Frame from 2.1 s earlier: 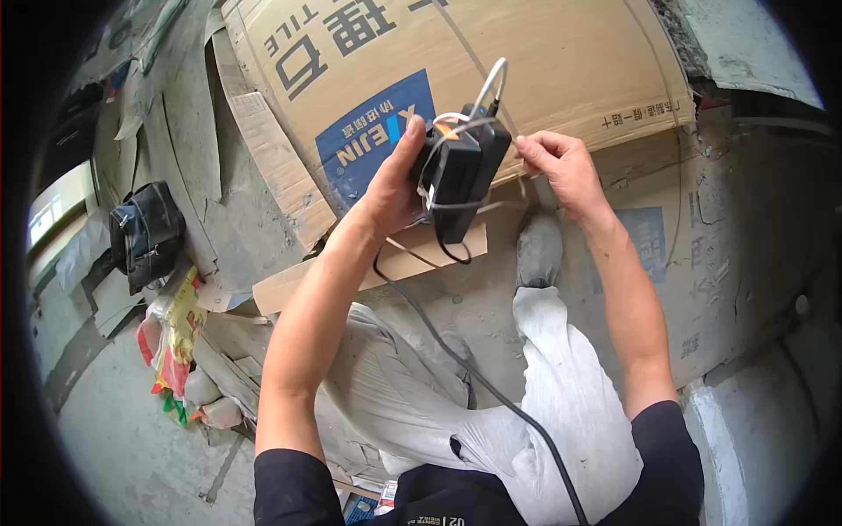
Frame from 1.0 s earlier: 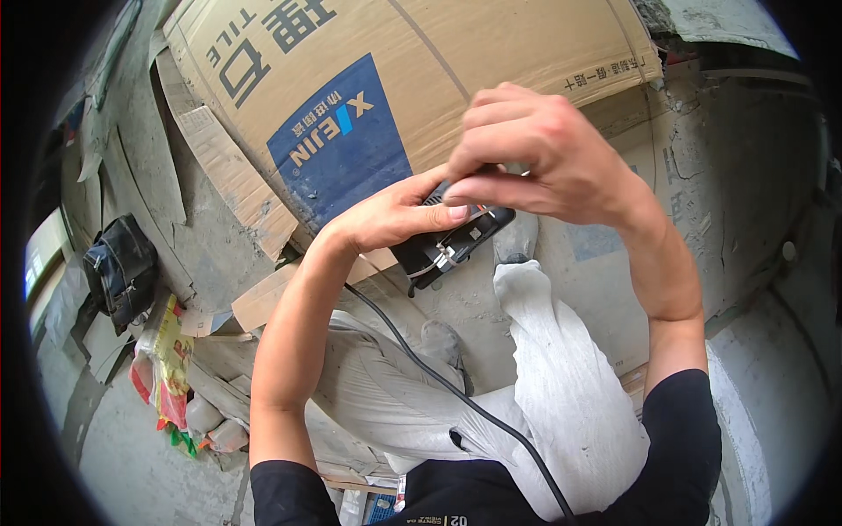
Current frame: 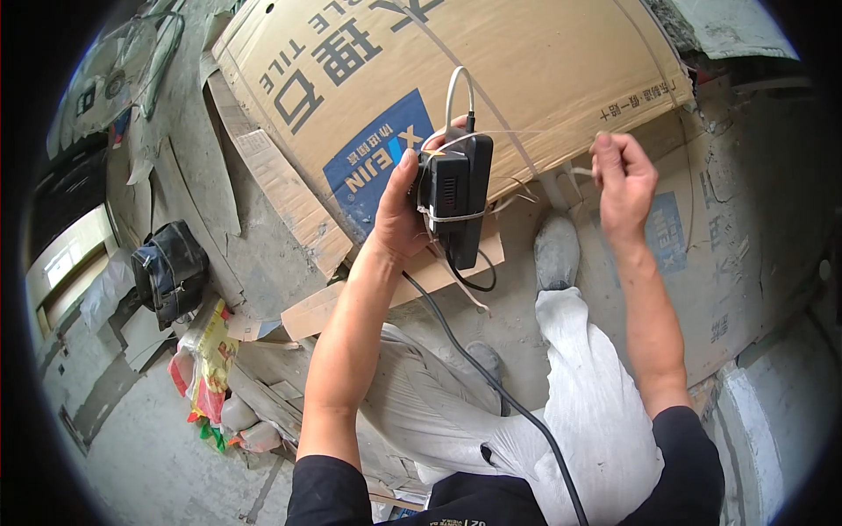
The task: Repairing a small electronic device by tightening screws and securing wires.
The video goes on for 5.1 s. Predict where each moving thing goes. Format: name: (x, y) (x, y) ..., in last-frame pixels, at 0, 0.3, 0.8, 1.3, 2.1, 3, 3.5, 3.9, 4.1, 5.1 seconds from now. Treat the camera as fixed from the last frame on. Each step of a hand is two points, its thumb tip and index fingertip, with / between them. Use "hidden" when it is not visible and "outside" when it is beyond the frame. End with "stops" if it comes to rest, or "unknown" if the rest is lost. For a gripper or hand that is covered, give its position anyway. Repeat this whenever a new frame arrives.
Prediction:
black device and power bank bundle: (457, 195) (452, 190) (443, 185) (447, 188) (469, 195) (479, 196) (481, 172) (479, 149) (484, 143) (481, 129)
thin beige tying strap: (553, 134) (517, 177) (524, 191) (492, 212) (508, 191) (522, 197) (499, 182) (493, 155) (507, 150) (512, 122)
left hand: (398, 143)/(463, 123) (377, 138)/(481, 114) (362, 140)/(478, 126) (373, 137)/(483, 126) (405, 139)/(503, 141) (423, 140)/(496, 144) (432, 128)/(489, 131) (432, 118)/(483, 128) (451, 122)/(491, 124) (462, 137)/(472, 112)
right hand: (598, 135)/(593, 156) (525, 177)/(526, 189) (534, 199)/(524, 218) (534, 177)/(528, 173) (515, 207)/(524, 199) (530, 206)/(536, 198) (505, 180)/(509, 185) (498, 152)/(502, 155) (512, 140)/(510, 142) (520, 111)/(510, 120)

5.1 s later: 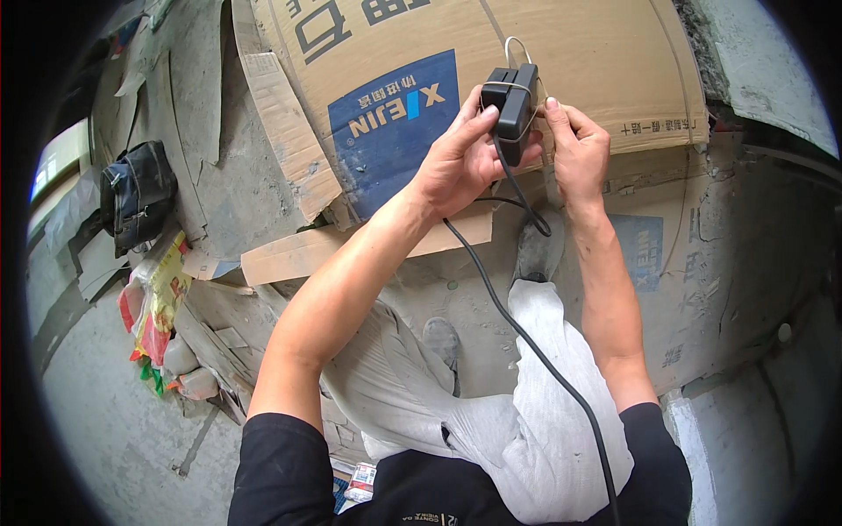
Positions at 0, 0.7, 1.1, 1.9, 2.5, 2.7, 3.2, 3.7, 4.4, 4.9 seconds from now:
black device and power bank bundle: (510, 105) (511, 108) (506, 108) (465, 122) (450, 122) (451, 125) stops
thin beige tying strap: (539, 108) (541, 108) (536, 107) (461, 124) (445, 129) (458, 139) (468, 131) (475, 126) (481, 133) (472, 129)
left hand: (493, 106)/(503, 87) (504, 148)/(496, 88) (509, 157)/(499, 94) (456, 144)/(473, 111) (439, 136)/(438, 127) (445, 141)/(443, 133) (451, 139)/(451, 133) (457, 137)/(457, 128) (454, 136)/(452, 139) (453, 141)/(452, 139)
right hand: (552, 100)/(536, 106) (550, 100)/(538, 106) (543, 102)/(533, 110) (467, 136)/(475, 139) (448, 131)/(447, 130) (469, 134)/(468, 132) (478, 146)/(479, 135) (460, 174)/(457, 156) (468, 169)/(463, 152) (487, 141)/(487, 115)

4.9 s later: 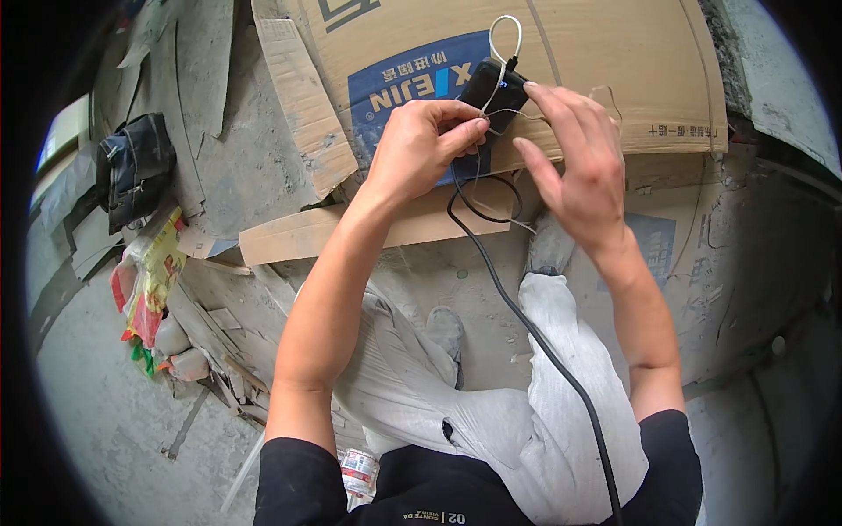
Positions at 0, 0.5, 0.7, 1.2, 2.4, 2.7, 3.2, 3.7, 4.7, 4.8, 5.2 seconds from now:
black device and power bank bundle: (487, 110) (482, 121) (472, 131) (487, 107) (490, 110) (488, 109) (484, 113) (488, 111) (488, 110) (488, 108) (477, 107)
thin beige tying strap: (505, 113) (475, 103) (474, 118) (469, 101) (511, 123) (512, 105) (573, 70) (513, 87) (480, 93) (479, 91) (485, 85)
left hand: (485, 124)/(482, 122) (485, 125)/(483, 120) (472, 113)/(483, 123) (469, 106)/(484, 117) (484, 113)/(496, 126) (481, 108)/(493, 121) (474, 101)/(485, 114) (482, 106)/(493, 119) (468, 125)/(475, 118) stops
right hand: (528, 126)/(532, 99) (454, 76)/(457, 64) (442, 73)/(434, 59) (503, 124)/(481, 93) (534, 115)/(536, 139) (536, 103)/(536, 125) (717, 79)/(711, 64) (537, 101)/(550, 56) (487, 33)/(499, 54) (487, 33)/(499, 55) (495, 28)/(502, 48)

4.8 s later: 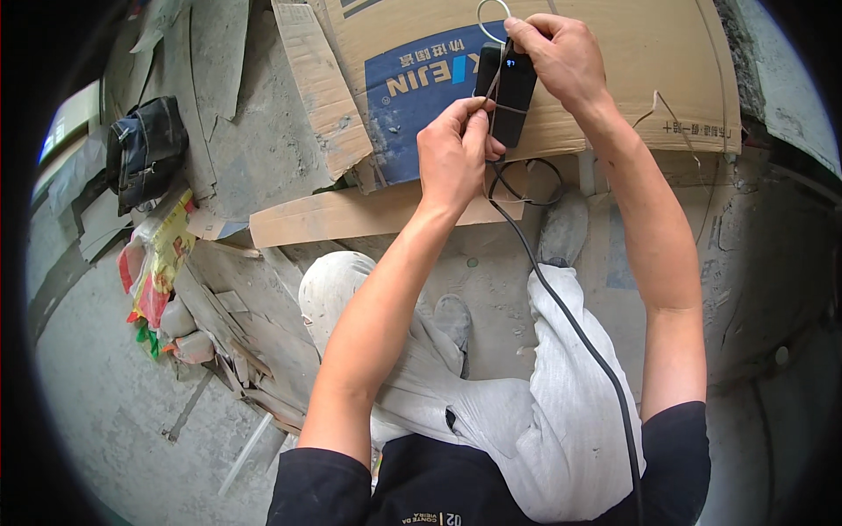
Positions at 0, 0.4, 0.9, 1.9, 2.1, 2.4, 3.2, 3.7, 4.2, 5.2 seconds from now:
black device and power bank bundle: (505, 96) (495, 94) (499, 97) (493, 103) (494, 105) (494, 102) (498, 57) (533, 66) (565, 98) (552, 96)
thin beige tying strap: (497, 79) (503, 73) (494, 81) (491, 74) (495, 71) (504, 74) (544, 63) (577, 86) (584, 66) (571, 102)
left hand: (481, 111)/(491, 107) (483, 111)/(499, 112) (474, 115)/(487, 114) (465, 90)/(478, 99) (474, 83)/(486, 94) (484, 87)/(493, 95) (521, 51)/(535, 46) (572, 88)/(585, 84) (594, 117)/(602, 135) (585, 117)/(587, 132)
right hand: (506, 23)/(517, 45) (514, 18)/(521, 38) (516, 17)/(524, 38) (511, 32)/(523, 61) (514, 34)/(525, 62) (527, 45)/(532, 71) (554, 82)/(564, 109) (597, 86)/(603, 86) (598, 4)/outside (601, 120)/(593, 104)

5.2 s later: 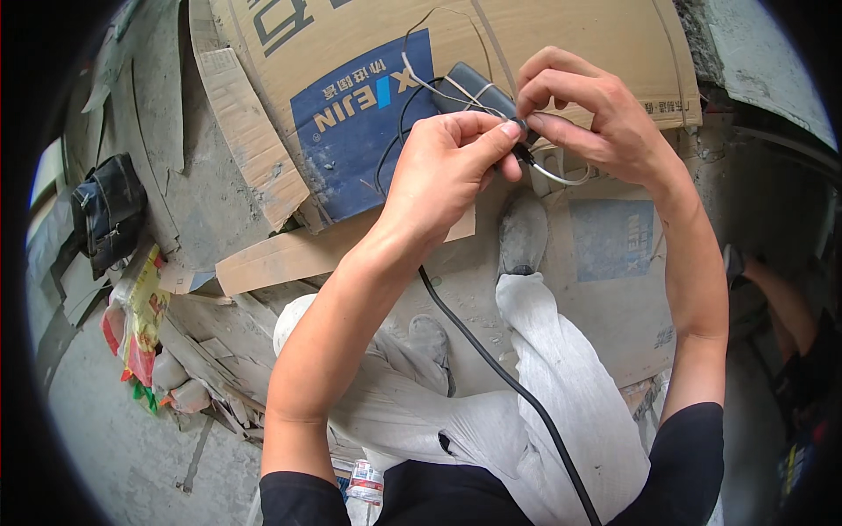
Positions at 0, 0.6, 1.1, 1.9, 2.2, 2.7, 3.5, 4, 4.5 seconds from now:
black device and power bank bundle: (479, 105) (481, 104) (479, 103) (481, 106) (486, 103) (497, 106) (497, 107) (494, 106) (502, 106)
thin beige tying strap: (500, 108) (505, 118) (509, 124) (522, 132) (528, 128) (558, 132) (560, 180) (625, 164) (540, 125)
left hand: (518, 122)/(524, 136) (509, 122)/(511, 137) (512, 137)/(504, 149) (516, 135)/(507, 139) (519, 137)/(511, 134) (530, 123)/(520, 124) (518, 116)/(514, 122) (521, 114)/(518, 121) (525, 119)/(521, 124)
right hand: (536, 122)/(526, 105) (528, 134)/(506, 112) (527, 134)/(512, 117) (535, 150)/(534, 132) (538, 143)/(539, 135) (580, 122)/(578, 110) (654, 176)/(660, 93) (753, 227)/(766, 187) (560, 129)/(568, 113)

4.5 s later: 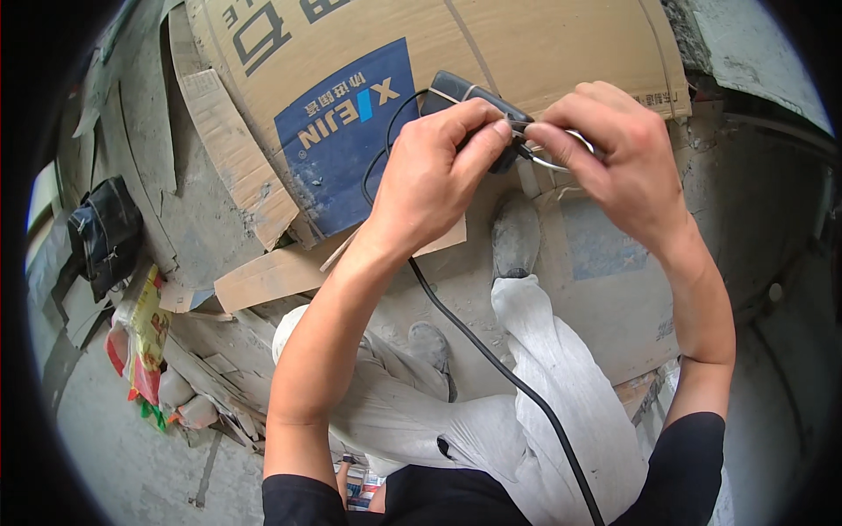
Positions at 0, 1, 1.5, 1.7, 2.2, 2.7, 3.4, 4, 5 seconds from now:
black device and power bank bundle: (479, 116) (516, 119) (517, 121) (516, 123) (536, 112) (542, 98) (518, 112) (523, 115) (521, 121)
thin beige tying strap: (518, 131) (535, 115) (540, 124) (543, 132) (570, 116) (584, 78) (555, 43) (542, 91) (573, 61)
left hand: (503, 127)/(500, 131) (510, 178)/(506, 167) (500, 182)/(502, 171) (506, 186)/(507, 176) (539, 151)/(543, 122) (541, 126)/(557, 60) (531, 160)/(507, 49) (535, 158)/(517, 74) (532, 165)/(515, 78)
right hand: (539, 135)/(547, 117) (546, 58)/(563, 71) (557, 62)/(573, 75) (551, 70)/(569, 84) (580, 90)/(600, 99) (609, 66)/(615, 71) (563, 112)/(555, 70) (564, 106)/(559, 88) (624, 62)/(608, 41)

